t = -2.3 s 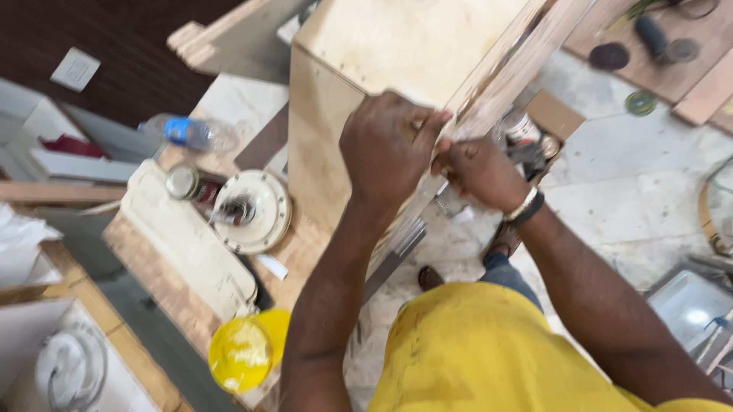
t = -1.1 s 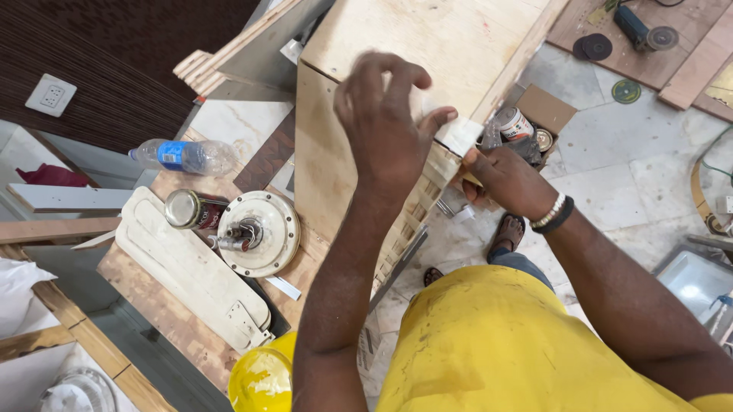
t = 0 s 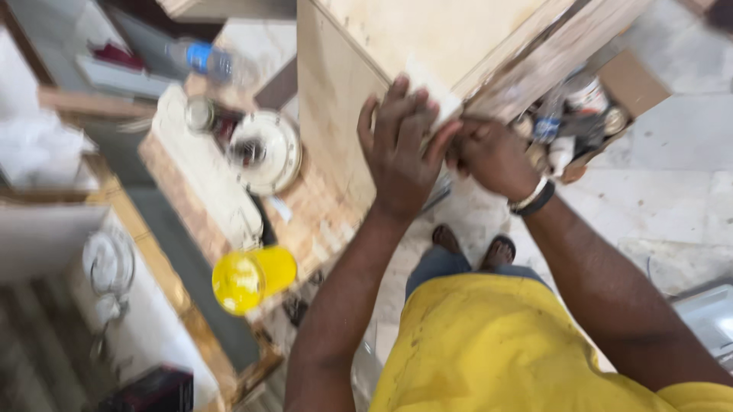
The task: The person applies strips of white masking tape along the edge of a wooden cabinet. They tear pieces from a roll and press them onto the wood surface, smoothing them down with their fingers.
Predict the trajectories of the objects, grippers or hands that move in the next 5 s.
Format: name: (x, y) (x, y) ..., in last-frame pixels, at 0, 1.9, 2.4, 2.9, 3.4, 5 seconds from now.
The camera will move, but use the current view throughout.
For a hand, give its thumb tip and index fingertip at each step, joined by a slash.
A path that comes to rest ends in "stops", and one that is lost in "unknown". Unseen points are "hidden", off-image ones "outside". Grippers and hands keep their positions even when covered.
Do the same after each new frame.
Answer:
roll of white masking tape: (460, 154) (565, 331) (476, 223) (543, 222) (666, 246) outside
torn strip of white masking tape: (435, 97) (378, 58) hidden hidden hidden (399, 143)
left hand: (456, 123)/(436, 111) (394, 101)/(382, 71) (505, 104)/(489, 61) unknown
right hand: (458, 134)/(446, 145) (608, 331)/(600, 327) (501, 199)/(491, 194) (568, 193)/(558, 188) (698, 229)/(695, 216) outside

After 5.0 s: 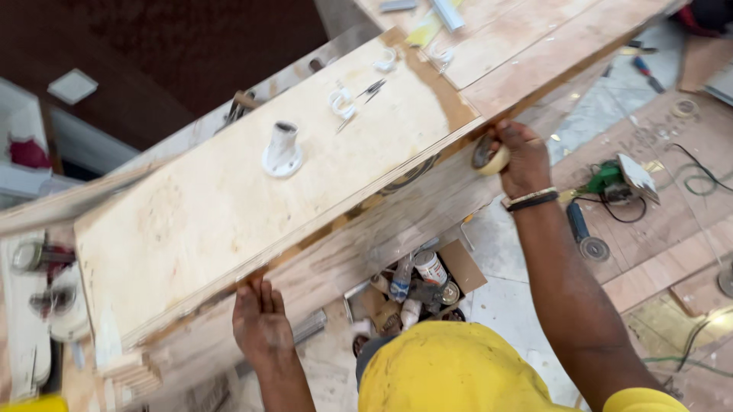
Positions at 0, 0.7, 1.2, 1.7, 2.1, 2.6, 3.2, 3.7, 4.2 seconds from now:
roll of white masking tape: (490, 154) (446, 227) (421, 268) (335, 317) (350, 332) (340, 334) (336, 335) (331, 331) (342, 329)
left hand: (242, 290)/(248, 283) (246, 299)/(252, 292) (204, 329)/(216, 318) (199, 337)/(222, 321) (184, 345)/(209, 328) (187, 343)/(216, 327) (188, 350)/(211, 333) (193, 347)/(220, 333) (179, 359)/(206, 327)

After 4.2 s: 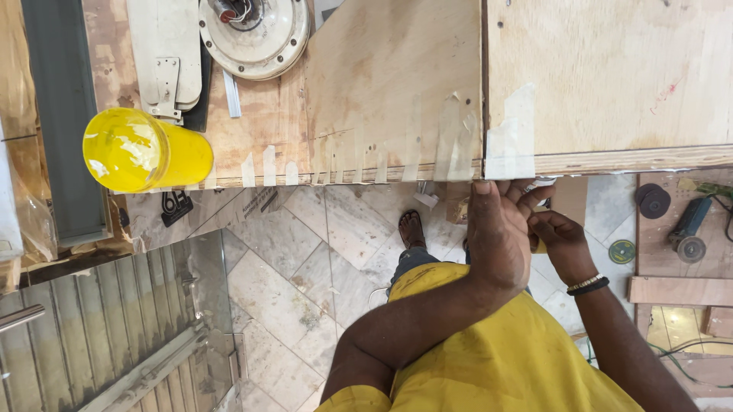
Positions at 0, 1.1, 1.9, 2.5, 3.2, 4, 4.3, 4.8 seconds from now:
roll of white masking tape: (536, 232) (534, 237) (527, 244) (528, 246) (570, 280) outside outside outside
left hand: (479, 184)/(515, 160) (491, 175)/(504, 168) (477, 215)/(497, 184) (441, 214)/(480, 185) (660, 260)/(635, 187) outside outside outside
right hand: (535, 221)/(528, 224) (531, 225)/(523, 232) (525, 233)/(516, 239) (526, 234)/(518, 242) (571, 264)/(561, 264) outside outside outside

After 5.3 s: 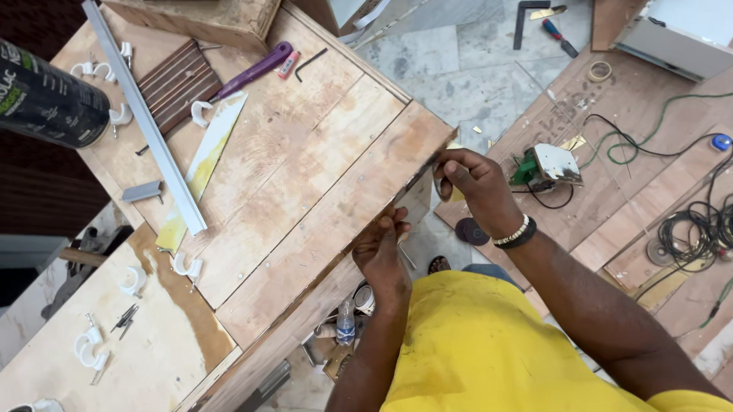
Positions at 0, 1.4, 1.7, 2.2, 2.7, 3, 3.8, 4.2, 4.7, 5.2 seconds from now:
roll of white masking tape: (449, 175) (545, 293) (538, 306) (456, 333) outside outside (385, 294) (423, 197) (413, 183) (306, 294)
left hand: (386, 221)/(390, 214) (327, 256)/(344, 249) (253, 321)/(286, 306) outside/(164, 405) outside outside (194, 409)/(186, 392) (190, 378)/(195, 369) (194, 372)/(201, 368) outside
right hand: (449, 168)/(439, 166) (546, 275)/(537, 277) (539, 282)/(531, 284) (443, 309)/(438, 312) outside outside (374, 291)/(374, 292) (409, 174)/(401, 169) (402, 160)/(402, 162) (294, 273)/(293, 273)

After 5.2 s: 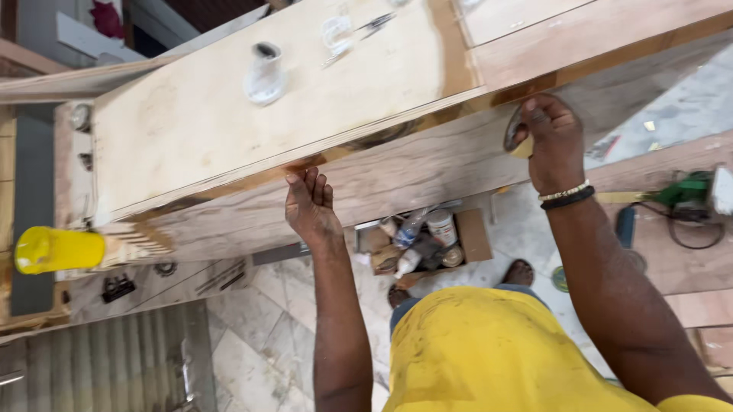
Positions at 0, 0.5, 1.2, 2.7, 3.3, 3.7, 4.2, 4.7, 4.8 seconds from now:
roll of white masking tape: (520, 132) (378, 180) (399, 171) (504, 139) (505, 183) (464, 296) (466, 299) (475, 319) (472, 320)
left hand: (290, 177)/(304, 170) (264, 187)/(272, 189) (312, 179)/(321, 173) (370, 148)/(372, 149) (385, 146)/(392, 145) (411, 146)/(422, 149) (399, 138)/(411, 144) (401, 198)/(405, 206) (411, 236)/(414, 241)
right hand: (526, 104)/(522, 106) (376, 150)/(378, 157) (395, 142)/(398, 149) (488, 117)/(494, 111) (499, 154)/(497, 158) (468, 271)/(466, 275) (474, 280)/(471, 280) (484, 298)/(476, 297) (480, 301)/(471, 300)

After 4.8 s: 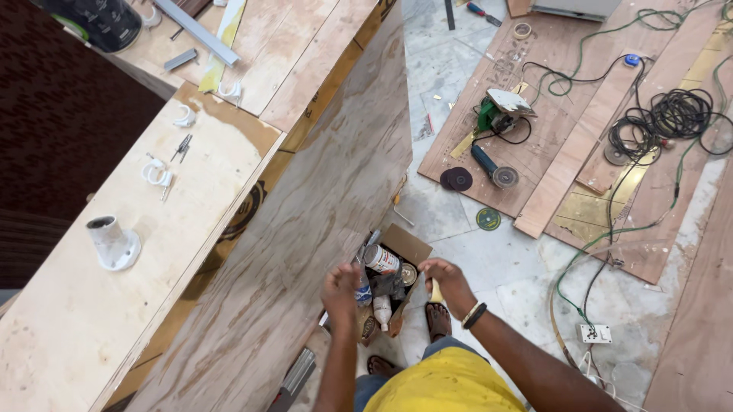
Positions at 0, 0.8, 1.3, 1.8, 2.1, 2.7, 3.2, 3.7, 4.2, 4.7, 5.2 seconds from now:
roll of white masking tape: (434, 285) (303, 365) (282, 391) outside outside outside outside outside outside outside outside
left hand: (344, 265)/(349, 268) (300, 351)/(303, 351) (270, 372)/(279, 386) outside/(243, 403) outside outside outside outside outside outside outside
right hand: (426, 267)/(421, 272) (292, 374)/(301, 336) (274, 409)/(279, 367) outside/(255, 386) outside/(245, 392) outside outside outside outside outside outside

